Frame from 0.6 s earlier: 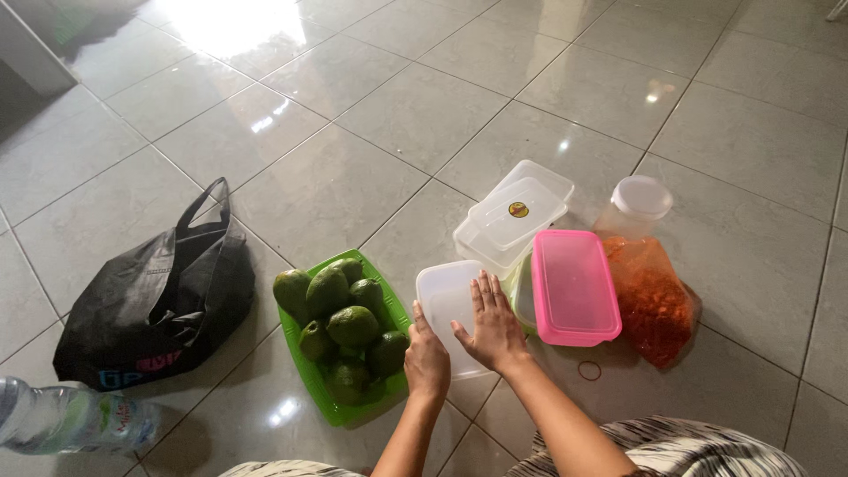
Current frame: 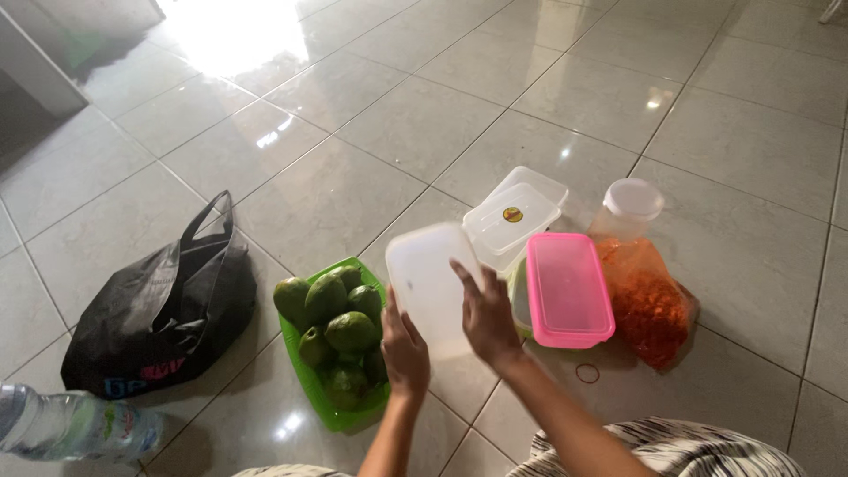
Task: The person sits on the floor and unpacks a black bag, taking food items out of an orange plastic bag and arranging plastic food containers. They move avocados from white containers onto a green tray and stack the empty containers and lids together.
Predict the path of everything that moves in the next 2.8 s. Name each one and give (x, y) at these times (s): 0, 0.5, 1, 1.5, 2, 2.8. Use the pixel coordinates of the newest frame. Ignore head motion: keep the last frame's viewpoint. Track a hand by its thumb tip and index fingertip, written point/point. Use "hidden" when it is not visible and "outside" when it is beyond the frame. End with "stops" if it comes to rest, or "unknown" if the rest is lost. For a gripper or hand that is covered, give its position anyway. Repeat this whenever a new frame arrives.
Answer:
translucent white lidded container: (435, 288) (507, 189) (516, 194) stops
left hand: (406, 312)/(387, 284) (500, 233)/(491, 205) (503, 244)/(496, 215) (452, 248)/(447, 210) (326, 333)/(309, 302) (307, 364)/(287, 331)
right hand: (466, 295)/(458, 259) (541, 208)/(548, 184) (547, 221)/(552, 201) (554, 224)/(552, 191) (383, 301)/(367, 268) (355, 351)/(348, 320)

